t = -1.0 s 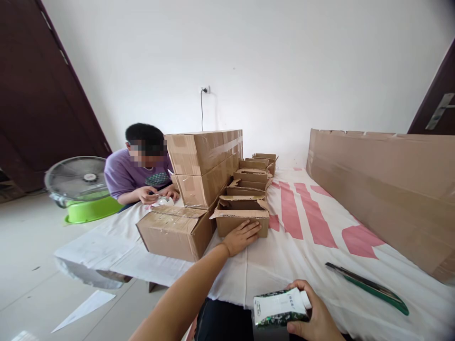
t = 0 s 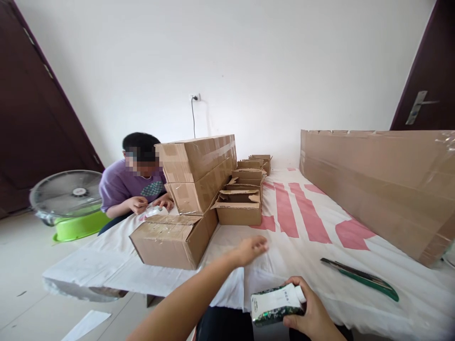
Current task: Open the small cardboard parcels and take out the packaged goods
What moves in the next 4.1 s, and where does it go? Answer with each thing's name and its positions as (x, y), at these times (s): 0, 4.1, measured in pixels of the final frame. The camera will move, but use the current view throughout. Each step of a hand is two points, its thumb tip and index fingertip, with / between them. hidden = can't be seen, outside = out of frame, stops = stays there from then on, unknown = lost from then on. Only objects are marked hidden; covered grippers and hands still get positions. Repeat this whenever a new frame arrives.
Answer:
green and white drink carton: (277, 305) (243, 229)
left hand: (266, 251)/(266, 244) (249, 246)/(260, 249)
right hand: (284, 320)/(286, 287) (290, 303)/(289, 294)

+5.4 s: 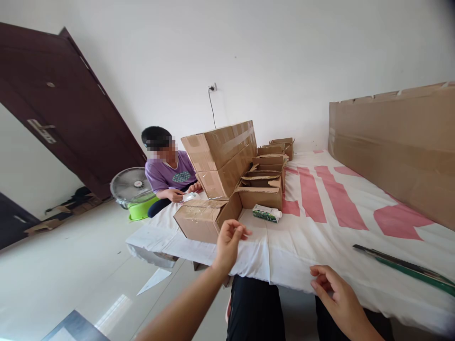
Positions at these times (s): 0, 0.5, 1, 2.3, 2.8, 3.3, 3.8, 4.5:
small taped cardboard parcel: (204, 218) (210, 220) (271, 254) (301, 263) (310, 265) (316, 266) (314, 263) (313, 262)
green utility knife: (409, 269) (409, 269) (409, 269) (302, 222) (338, 235) (367, 252) (406, 253) outside
left hand: (243, 223)/(235, 224) (188, 210)/(188, 214) unknown
right hand: (314, 280)/(311, 273) (314, 284)/(309, 276) (323, 276)/(319, 264) (297, 222)/(288, 220) (329, 236)/(315, 232) (380, 251)/(351, 243) (421, 252)/(391, 238) (348, 221)/(343, 227)

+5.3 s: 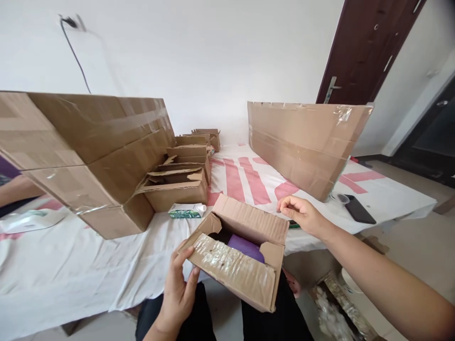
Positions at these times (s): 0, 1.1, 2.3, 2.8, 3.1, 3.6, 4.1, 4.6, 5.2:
small taped cardboard parcel: (238, 254) (228, 243) (229, 240) (232, 243) (227, 244) (225, 238) (219, 241) stops
purple tissue pack: (245, 248) (245, 248) (245, 248) (245, 248) (245, 248) (245, 248) (231, 227) (231, 228) (209, 169)
left hand: (194, 264)/(191, 248) (196, 265)/(189, 253) (178, 240)/(184, 219) (224, 251)/(226, 254) (213, 259)/(194, 244) (193, 257)/(178, 252) (220, 234)/(219, 226) (218, 228)/(219, 223) (183, 149)/(182, 150)
right hand: (281, 206)/(283, 210) (251, 233)/(241, 237) (319, 232)/(319, 228) (245, 233)/(243, 236) (261, 232)/(260, 227) (268, 234)/(256, 226) (267, 235)/(253, 226) (265, 235)/(252, 226) (243, 168)/(237, 175)

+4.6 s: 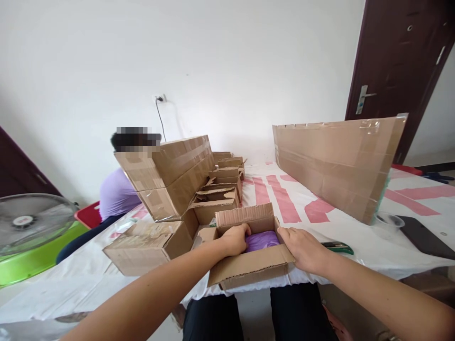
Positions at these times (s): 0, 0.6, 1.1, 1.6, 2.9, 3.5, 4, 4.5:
small taped cardboard parcel: (250, 251) (248, 250) (248, 250) (247, 244) (221, 209) (223, 201) stops
purple tissue pack: (261, 242) (241, 187) (241, 181) (320, 238) (238, 261) (237, 260) (248, 249) (221, 222)
left hand: (249, 241)/(250, 236) (224, 174)/(223, 175) (224, 181)/(229, 180) (256, 293)/(262, 243) (216, 218)/(228, 205) (220, 208)/(229, 196) (249, 246)/(253, 219) (212, 225)/(218, 209)
right hand: (294, 253)/(280, 242) (269, 186)/(264, 192) (246, 181)/(250, 181) (338, 222)/(313, 219) (255, 267)/(248, 245) (255, 265)/(249, 244) (258, 252)/(255, 237) (259, 249)/(258, 240)

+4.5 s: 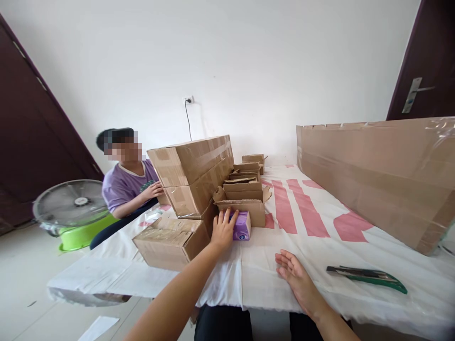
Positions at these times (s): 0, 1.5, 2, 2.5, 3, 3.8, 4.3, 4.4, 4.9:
green utility knife: (368, 278) (368, 278) (368, 278) (364, 278) (347, 267) (312, 224) (288, 230) (300, 229) (354, 230)
small taped cardboard parcel: (171, 242) (226, 268) (268, 282) (268, 283) (268, 287) (286, 280) (286, 285) (285, 283) (287, 280)
left hand: (230, 227)/(237, 211) (201, 249)/(195, 239) (235, 257)/(227, 243) (236, 258)/(226, 243) (239, 261)/(235, 250) (265, 274)/(249, 260) (263, 272)/(249, 263) stops
right hand: (281, 265)/(279, 252) (283, 275)/(282, 256) (303, 312)/(310, 265) (347, 287)/(343, 277) (359, 266)/(351, 260) (288, 226)/(283, 223) (270, 245)/(275, 251) (283, 244)/(289, 252) (322, 247)/(329, 259)

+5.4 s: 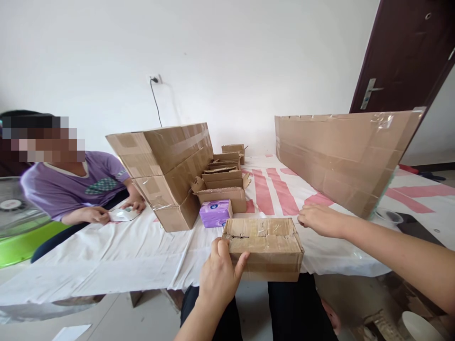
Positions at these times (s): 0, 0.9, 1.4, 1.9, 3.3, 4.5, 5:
green utility knife: (315, 213) (317, 242) (317, 242) (317, 242) (317, 242) (317, 242) hidden
left hand: (242, 249)/(231, 244) (241, 250)/(227, 234) (242, 250)/(226, 232) (235, 248)/(224, 232) (230, 262)/(236, 271) (236, 255)/(238, 260) (248, 242)/(248, 218)
right hand: (306, 220)/(306, 228) (297, 226)/(291, 237) (294, 226)/(292, 234) (300, 214)/(297, 217) (319, 234)/(312, 233) (288, 237)/(280, 225) (286, 241)/(273, 216)

